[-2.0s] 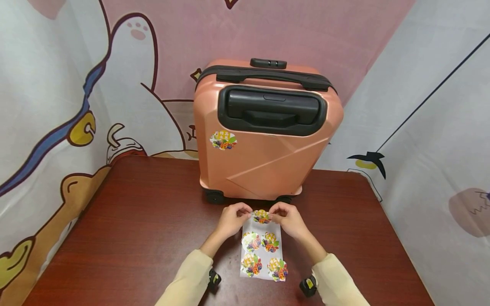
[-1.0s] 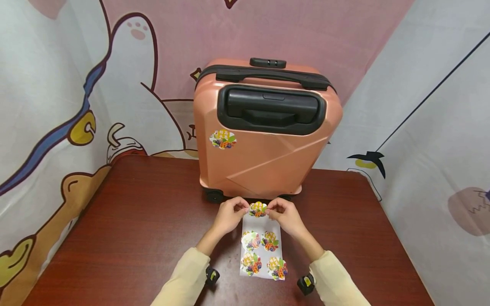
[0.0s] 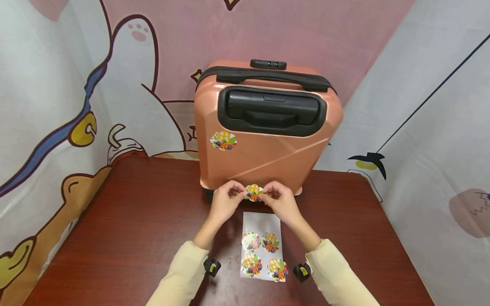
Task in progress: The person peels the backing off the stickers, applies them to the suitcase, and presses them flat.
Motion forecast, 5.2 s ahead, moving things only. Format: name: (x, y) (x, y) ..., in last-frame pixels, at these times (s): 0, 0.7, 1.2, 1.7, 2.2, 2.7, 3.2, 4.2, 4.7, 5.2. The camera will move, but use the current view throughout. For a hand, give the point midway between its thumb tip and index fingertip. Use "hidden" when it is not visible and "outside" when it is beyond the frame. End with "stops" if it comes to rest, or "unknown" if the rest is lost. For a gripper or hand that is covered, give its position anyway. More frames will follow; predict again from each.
colorful fruit sticker: (254, 193) (251, 176) (252, 170) (252, 163) (252, 156) (252, 150) (253, 147) stops
left hand: (250, 192) (249, 175) (250, 168) (250, 162) (250, 155) (250, 149) (251, 146) stops
right hand: (267, 196) (262, 180) (262, 173) (262, 166) (262, 159) (263, 153) (264, 150) stops

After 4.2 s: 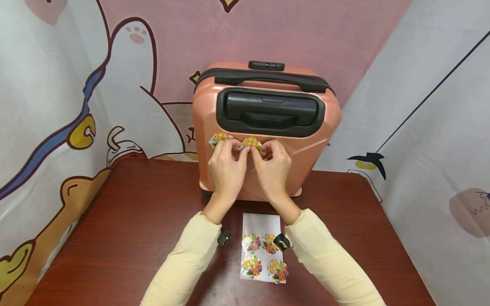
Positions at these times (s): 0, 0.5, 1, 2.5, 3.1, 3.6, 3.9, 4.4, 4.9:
left hand: (250, 145) (248, 145) (248, 145) (239, 147) (244, 151) stops
right hand: (263, 148) (263, 148) (264, 148) (275, 151) (260, 161) (256, 146) (256, 156) (260, 145) (262, 154)

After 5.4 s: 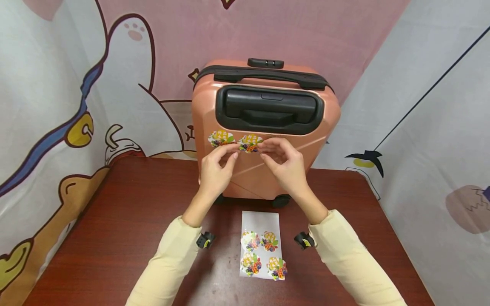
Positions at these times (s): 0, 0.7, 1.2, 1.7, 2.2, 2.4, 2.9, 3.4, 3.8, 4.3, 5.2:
left hand: (244, 150) (244, 152) (245, 161) (246, 181) (245, 200) (245, 207) (244, 225) (246, 231) (248, 232) (248, 229) (249, 226)
right hand: (267, 148) (274, 150) (274, 159) (275, 178) (278, 202) (279, 210) (284, 225) (285, 231) (284, 232) (286, 230) (286, 221)

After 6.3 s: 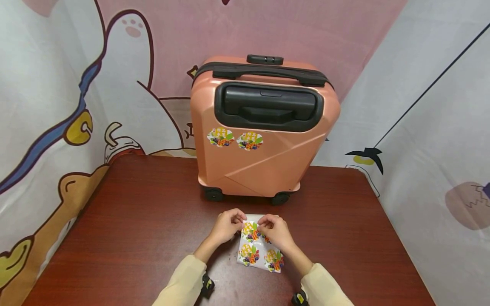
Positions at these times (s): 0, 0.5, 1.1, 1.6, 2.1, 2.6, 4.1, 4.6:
colorful fruit sticker: (251, 231) (251, 231) (252, 232) (252, 232) (252, 231) (255, 226) (260, 188) (256, 179)
left hand: (250, 223) (250, 222) (250, 221) (248, 221) (246, 220) (247, 219) (255, 187) (250, 178)
right hand: (264, 228) (264, 230) (264, 230) (264, 231) (266, 230) (269, 227) (276, 192) (271, 183)

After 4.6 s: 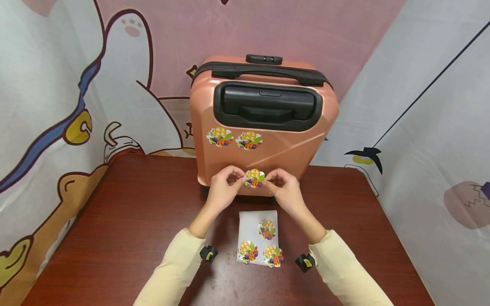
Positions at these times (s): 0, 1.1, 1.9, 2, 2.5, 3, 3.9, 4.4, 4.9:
colorful fruit sticker: (255, 178) (231, 167) (222, 160) stops
left hand: (249, 178) (227, 167) (220, 161) (220, 160) (218, 158) (218, 157) (218, 156) (217, 155) (210, 157)
right hand: (270, 182) (243, 171) (234, 164) (234, 163) (230, 161) (230, 160) (231, 159) (234, 159) (241, 161)

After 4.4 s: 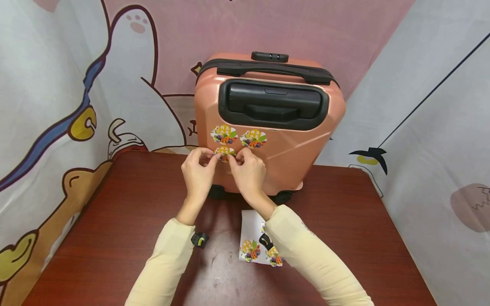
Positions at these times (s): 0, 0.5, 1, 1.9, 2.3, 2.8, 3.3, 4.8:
right hand: (238, 158) (245, 159) (240, 164) (230, 156) (230, 169) (231, 156) (234, 164) (242, 159)

